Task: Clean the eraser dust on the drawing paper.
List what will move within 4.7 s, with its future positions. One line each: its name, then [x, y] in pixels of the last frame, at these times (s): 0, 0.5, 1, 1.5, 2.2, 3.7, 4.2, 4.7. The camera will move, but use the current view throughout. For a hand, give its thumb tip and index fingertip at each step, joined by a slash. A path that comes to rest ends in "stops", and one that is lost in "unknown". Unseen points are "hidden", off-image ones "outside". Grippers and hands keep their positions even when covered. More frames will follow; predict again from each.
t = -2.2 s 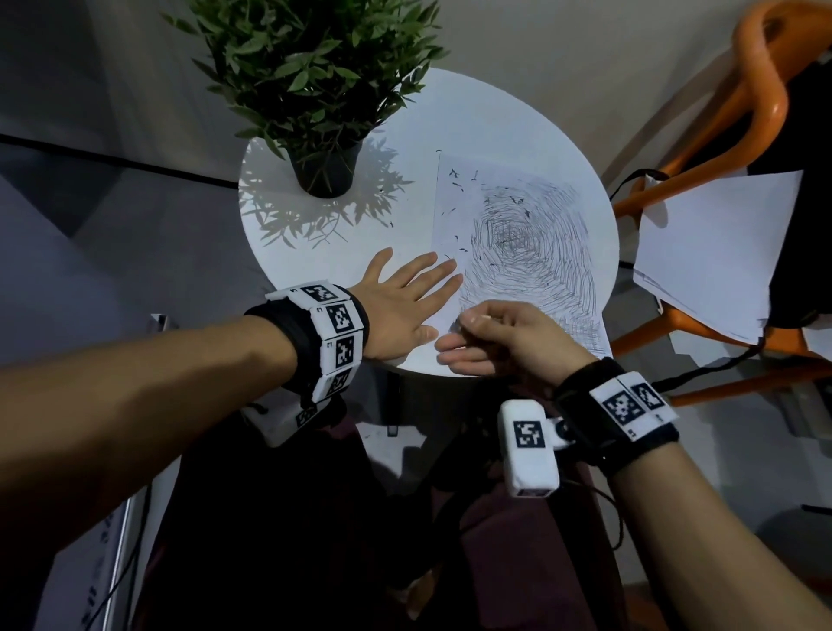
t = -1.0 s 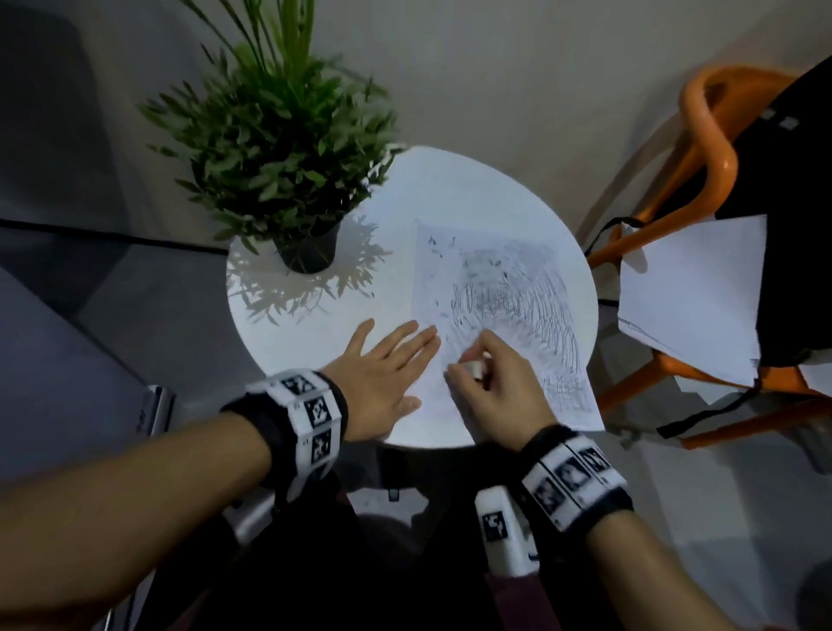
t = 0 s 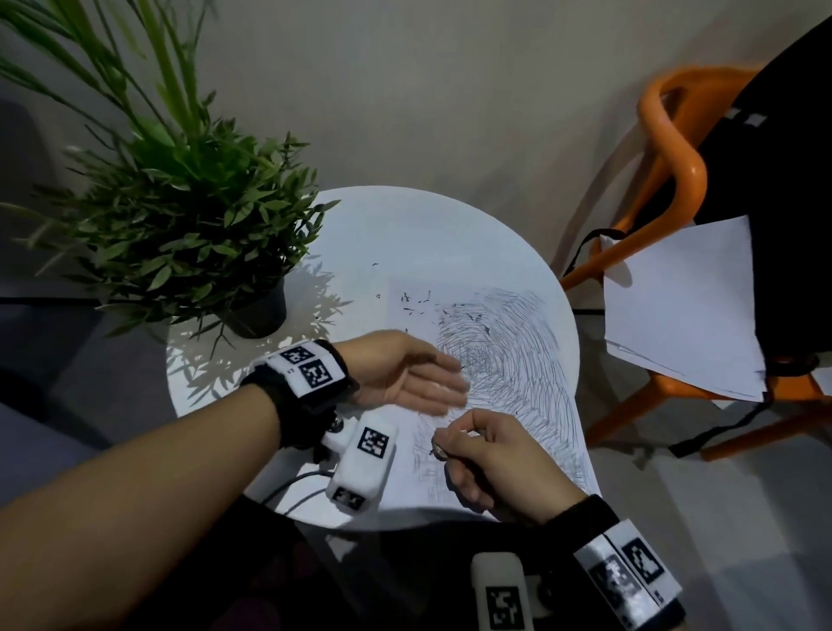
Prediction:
small white eraser: [441, 453] [435, 454] [437, 452] [434, 452] [435, 448] [396, 376] [399, 383] [402, 392]
dark eraser dust: [421, 307] [403, 295] [395, 282] [380, 267] [376, 276] stops
left hand: [440, 351]/[459, 367] [481, 325]/[500, 330] [462, 294]/[471, 293] [433, 285]/[441, 281] [388, 345]/[412, 308] [398, 475]/[407, 338] [401, 469]/[406, 335] [402, 467]/[403, 334]
right hand: [435, 431]/[445, 446] [428, 434]/[440, 450] [432, 438]/[439, 447] [428, 430]/[439, 447] [428, 426]/[441, 443] [397, 373]/[404, 362] [389, 416]/[401, 405] [403, 396]/[425, 403]

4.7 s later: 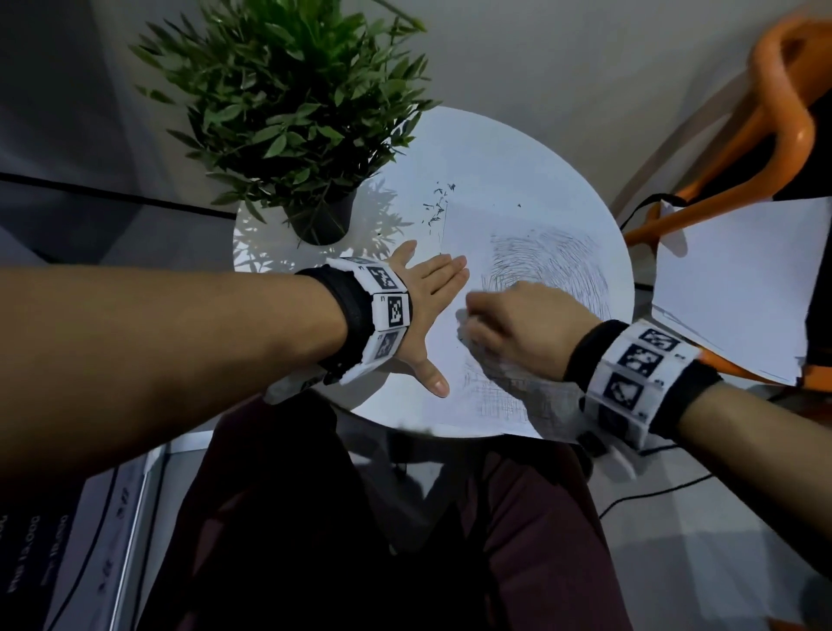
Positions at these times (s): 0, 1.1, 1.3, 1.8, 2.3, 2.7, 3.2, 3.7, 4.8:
small white eraser: [463, 316] [454, 351] [456, 360] [462, 386] [497, 345] [460, 342] hidden hidden hidden
left hand: [450, 387]/[462, 264] [447, 388]/[462, 263] [447, 388]/[463, 266] [450, 388]/[463, 263] [456, 373]/[475, 286] [449, 387]/[459, 314] stops
right hand: [463, 321]/[485, 330] [463, 347]/[470, 352] [450, 337]/[459, 332] [462, 385]/[467, 382] [496, 331]/[505, 356] [460, 342]/[465, 340] [453, 379]/[470, 375] [458, 365]/[473, 368] [538, 293]/[524, 306]

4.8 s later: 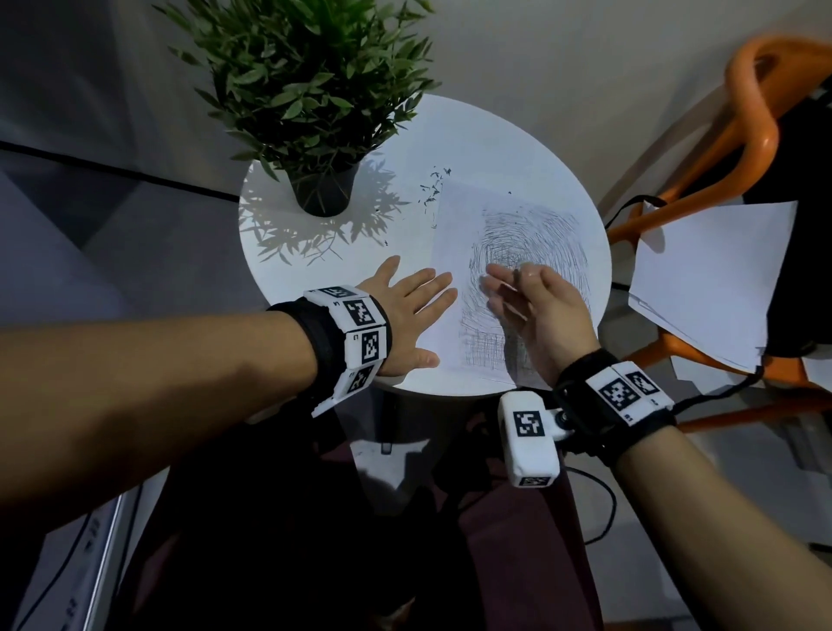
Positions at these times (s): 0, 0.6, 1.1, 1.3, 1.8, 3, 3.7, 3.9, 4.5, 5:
small white eraser: hidden [479, 333] [467, 336] [451, 330] [461, 303] [453, 288] [452, 312] [459, 268] [479, 287] [453, 288]
left hand: [438, 353]/[452, 286] [436, 339]/[450, 283] [439, 324]/[436, 283] [433, 332]/[434, 276] [428, 335]/[432, 277] [429, 332]/[429, 274] [431, 336]/[430, 276] [433, 333]/[430, 275] [436, 359]/[457, 331] [464, 377]/[461, 342]
right hand: [522, 266]/[509, 277] [480, 317]/[488, 341] [466, 328]/[474, 346] [446, 335]/[463, 347] [461, 304]/[468, 307] [451, 295]/[460, 290] [453, 320]/[461, 320] [462, 273]/[465, 271] [472, 292]/[484, 306] [454, 296]/[460, 297]

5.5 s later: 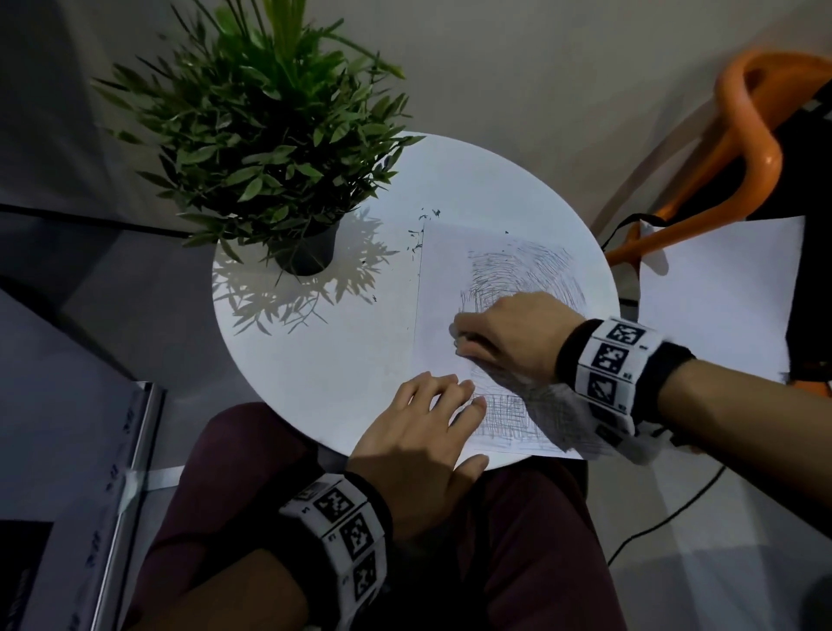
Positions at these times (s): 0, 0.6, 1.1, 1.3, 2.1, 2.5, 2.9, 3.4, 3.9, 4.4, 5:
small white eraser: [454, 330] [453, 294] [459, 271] [455, 312] [458, 283] [463, 307] [466, 321] [491, 341] [476, 337] [452, 340] [461, 345]
left hand: [477, 456]/[470, 407] [477, 457]/[469, 406] [476, 460]/[472, 410] [480, 460]/[472, 411] [477, 461]/[474, 418] [472, 457]/[470, 415] [471, 454]/[467, 417] [478, 436]/[477, 405] [444, 401]/[461, 288] [438, 411]/[452, 287] [439, 412]/[452, 286]
right hand: [454, 340]/[459, 332] [449, 301]/[458, 296] [459, 276]/[470, 277] [453, 322]/[465, 323] [455, 287]/[472, 296] [462, 316]/[463, 310] [466, 330]/[473, 326] [487, 339]/[494, 341] [478, 332]/[483, 334] [457, 349]/[464, 353] [460, 364]/[470, 361]

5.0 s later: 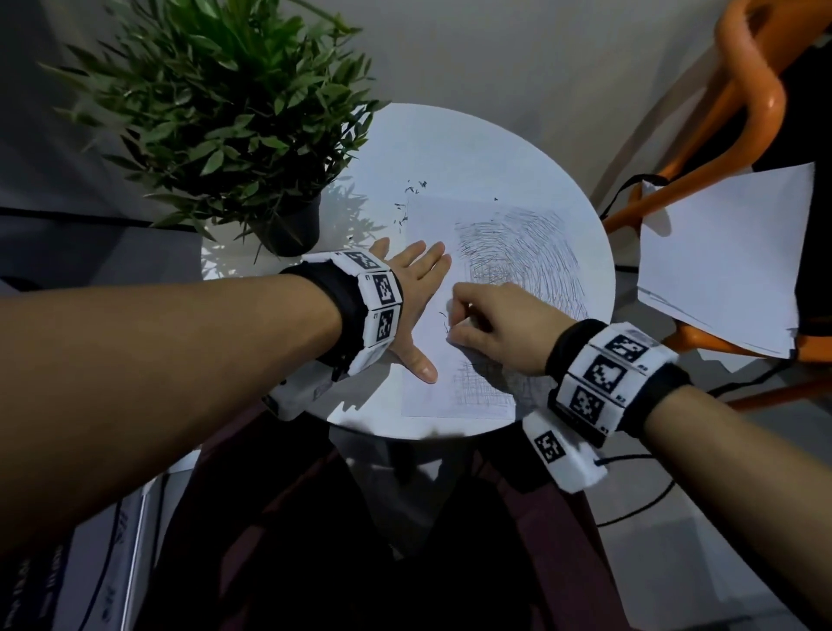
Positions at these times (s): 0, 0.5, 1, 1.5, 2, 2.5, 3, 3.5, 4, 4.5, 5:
small white eraser: [452, 310] [472, 319] [501, 319] [496, 322] [494, 331] [493, 327] [490, 323] [494, 322] [492, 325] [475, 328] [459, 338]
left hand: [434, 378]/[444, 253] [441, 379]/[445, 243] [459, 428]/[489, 345] [468, 365]/[495, 312] [489, 282]/[517, 255] [485, 260]/[482, 217] [466, 267]/[455, 223] [468, 260]/[457, 210] [458, 373]/[457, 295] [448, 397]/[452, 303] [448, 407]/[477, 312]
right hand: [452, 329]/[463, 326] [472, 314]/[482, 310] [500, 312]/[508, 314] [497, 314]/[508, 319] [492, 320]/[506, 326] [494, 317]/[504, 326] [491, 310]/[501, 323] [495, 311]/[505, 321] [494, 312]/[507, 322] [469, 333]/[482, 331] [467, 347]/[475, 343]

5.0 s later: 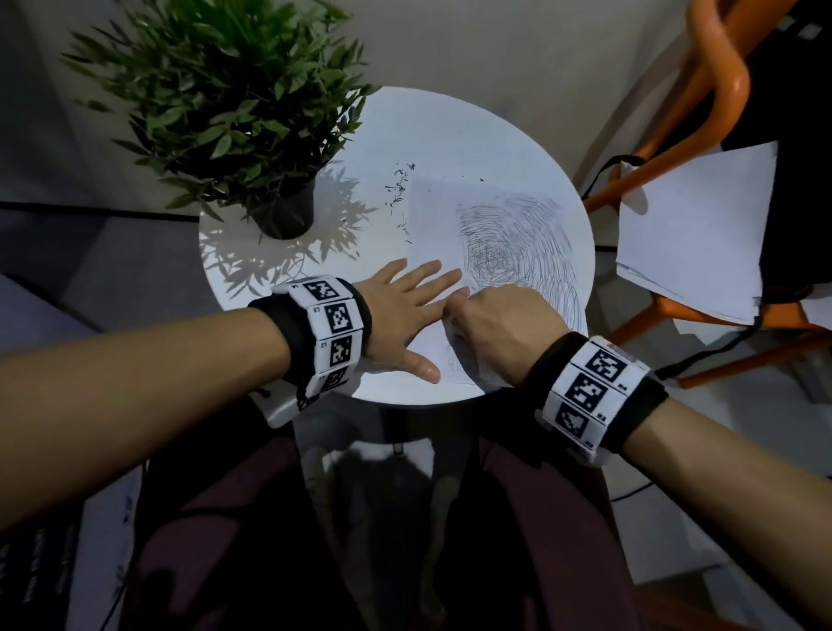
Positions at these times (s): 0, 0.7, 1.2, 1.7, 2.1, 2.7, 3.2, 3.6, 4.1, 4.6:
small white eraser: [449, 314] [446, 341] [444, 363] [453, 344] [451, 345] [450, 350] [449, 354] [448, 357] hidden hidden
left hand: [440, 377]/[465, 290] [442, 377]/[465, 286] [442, 379]/[467, 287] [444, 376]/[467, 284] [444, 376]/[467, 285] [445, 376]/[466, 285] [444, 376]/[466, 283] [445, 377]/[465, 282] [425, 384]/[464, 281] [421, 383]/[464, 281]
right hand: [457, 321]/[464, 318] [444, 330]/[454, 334] [458, 363]/[464, 366] [466, 345]/[470, 349] [460, 349]/[467, 348] [445, 329]/[451, 329] [443, 351]/[441, 350] [448, 361]/[457, 361] [437, 357]/[456, 367] [442, 356]/[455, 361]

